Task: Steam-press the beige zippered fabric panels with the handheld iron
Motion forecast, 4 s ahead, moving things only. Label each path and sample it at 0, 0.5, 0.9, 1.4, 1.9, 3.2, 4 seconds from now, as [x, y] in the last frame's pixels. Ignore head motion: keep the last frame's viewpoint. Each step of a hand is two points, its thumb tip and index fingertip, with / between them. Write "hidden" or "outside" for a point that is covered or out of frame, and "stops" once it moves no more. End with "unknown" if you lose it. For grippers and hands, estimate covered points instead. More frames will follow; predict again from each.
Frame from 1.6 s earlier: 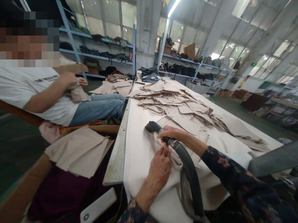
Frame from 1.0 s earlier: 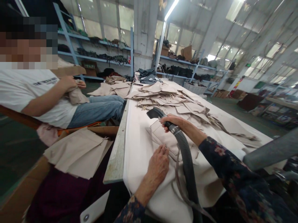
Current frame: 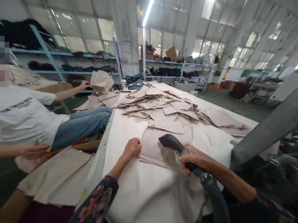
black handheld steam iron: [178, 147] [177, 148] [174, 146] [150, 140] [152, 148] [166, 144] [167, 144]
beige zippered fabric panel: [161, 145] [162, 144] [162, 152] [158, 156] [158, 158] [161, 156] [161, 157]
left hand: [138, 142]/[139, 144] [148, 126]/[150, 128] [140, 130]/[137, 135] [138, 135]/[136, 140] [138, 135]/[136, 140] [144, 141]/[145, 136] [145, 140]/[148, 137]
right hand: [179, 160]/[183, 166] [179, 162]/[183, 166] [176, 163]/[181, 169] [149, 152]/[153, 157] [153, 162]/[157, 167] [166, 160]/[170, 165] [166, 158]/[170, 163]

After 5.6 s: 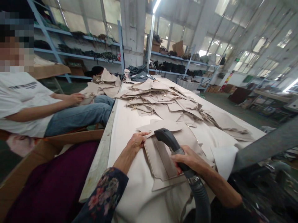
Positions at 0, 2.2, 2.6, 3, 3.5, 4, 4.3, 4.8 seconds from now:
black handheld steam iron: [172, 143] [188, 140] [191, 141] [201, 145] [215, 164] [201, 160] [191, 147] [196, 157]
beige zippered fabric panel: [164, 155] [165, 152] [169, 152] [147, 124] [150, 138] stops
left hand: [146, 141]/[149, 134] [144, 133]/[143, 134] [152, 134]/[151, 133] [142, 112]/[148, 109] [160, 158]/[166, 158] [162, 160]/[168, 159] stops
right hand: [172, 157]/[175, 163] [185, 146]/[187, 153] [190, 153]/[194, 162] [200, 163]/[205, 173] [216, 185]/[221, 195] [203, 178]/[209, 187] [191, 159]/[195, 166] [195, 168]/[200, 176]

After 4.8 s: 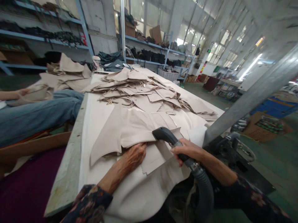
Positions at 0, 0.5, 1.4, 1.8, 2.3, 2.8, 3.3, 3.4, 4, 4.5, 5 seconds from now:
black handheld steam iron: [172, 140] [173, 125] [141, 150] [142, 135] [136, 144] [155, 141] [148, 166] [145, 168] [148, 159] [157, 167] [185, 157]
beige zippered fabric panel: [128, 130] [123, 132] [125, 129] [122, 129] [123, 126] [126, 130] [129, 131] [129, 130] [127, 132] [130, 131] [127, 140]
left hand: [143, 150]/[148, 148] [143, 154]/[146, 151] [114, 137]/[112, 142] [116, 137]/[114, 141] [116, 138]/[115, 141] [119, 137]/[119, 141] [117, 145]/[125, 141] [117, 145]/[125, 141] [117, 145]/[124, 141] [123, 145]/[129, 143] [149, 131]/[149, 132]
right hand: [171, 150]/[175, 155] [170, 137]/[173, 143] [147, 171]/[150, 169] [145, 154]/[149, 155] [141, 162]/[144, 162] [159, 160]/[162, 160] [158, 194]/[160, 193] [154, 198]/[155, 195] [154, 183]/[156, 185] [165, 196]/[167, 196] [187, 183]/[190, 186]

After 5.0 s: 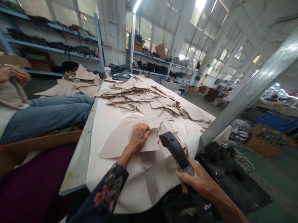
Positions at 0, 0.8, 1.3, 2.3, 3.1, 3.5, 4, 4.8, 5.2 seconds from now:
black handheld steam iron: [177, 152] [176, 140] [173, 138] [134, 144] [134, 143] [145, 134] [158, 158] [143, 175] [153, 153]
beige zippered fabric panel: [130, 138] [132, 140] [129, 141] [135, 137] [135, 137] [135, 140] [136, 140] [138, 142] [134, 146]
left hand: [149, 131]/[149, 133] [153, 135]/[152, 137] [146, 137]/[148, 134] [116, 134]/[116, 133] [117, 135]/[119, 133] [118, 135]/[119, 134] [110, 148]/[111, 145] [119, 158]/[120, 157] [118, 159]/[120, 156]
right hand: [178, 173]/[181, 175] [175, 155]/[176, 158] [171, 152]/[175, 157] [137, 161]/[139, 161] [136, 159]/[139, 160] [145, 150]/[149, 151] [162, 181]/[165, 182] [152, 205]/[151, 201] [154, 175]/[159, 177]

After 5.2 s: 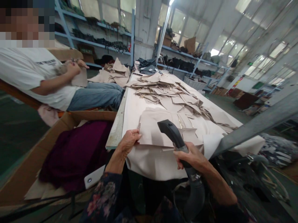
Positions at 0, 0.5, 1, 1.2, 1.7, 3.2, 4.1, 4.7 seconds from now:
black handheld steam iron: [175, 136] [188, 145] [188, 145] [189, 143] [191, 139] [196, 140] [199, 148] [199, 147]
beige zippered fabric panel: [157, 129] [160, 128] [160, 128] [162, 127] [163, 127] [147, 132] [154, 115] [149, 143]
left hand: [145, 135]/[145, 134] [148, 127]/[147, 128] [150, 124]/[148, 122] [148, 124]/[150, 122] [150, 134]/[155, 132] [126, 124]/[125, 120] [147, 116]/[145, 121] [126, 132]/[125, 131]
right hand: [174, 153]/[177, 156] [189, 165]/[191, 166] [190, 163]/[192, 164] [191, 162]/[191, 162] [193, 161]/[193, 160] [195, 156]/[198, 160] [200, 167]/[203, 173] [200, 168]/[202, 172]

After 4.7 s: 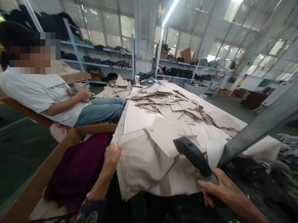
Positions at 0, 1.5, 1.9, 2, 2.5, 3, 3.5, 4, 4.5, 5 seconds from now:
black handheld steam iron: [195, 156] [184, 139] [184, 164] [179, 162] [189, 153] [179, 158] [184, 147] [186, 142] [198, 142] [205, 143]
beige zippered fabric panel: [147, 155] [147, 153] [148, 153] [148, 153] [147, 153] [148, 154] [149, 154] [149, 155] [149, 152] [161, 155]
left hand: [124, 145]/[123, 143] [145, 132]/[147, 128] [147, 133]/[149, 129] [149, 133]/[151, 130] [153, 137]/[157, 135] [154, 139]/[159, 138] [155, 139]/[159, 138] [155, 139]/[159, 139] [153, 134]/[155, 136] [154, 127]/[150, 132]
right hand: [197, 180]/[200, 185] [185, 153]/[190, 159] [190, 187]/[194, 188] [184, 181]/[187, 181] [192, 172]/[195, 175] [184, 176]/[188, 177] [185, 162]/[189, 166] [184, 150]/[189, 157] [196, 154]/[202, 163] [203, 164]/[207, 170]

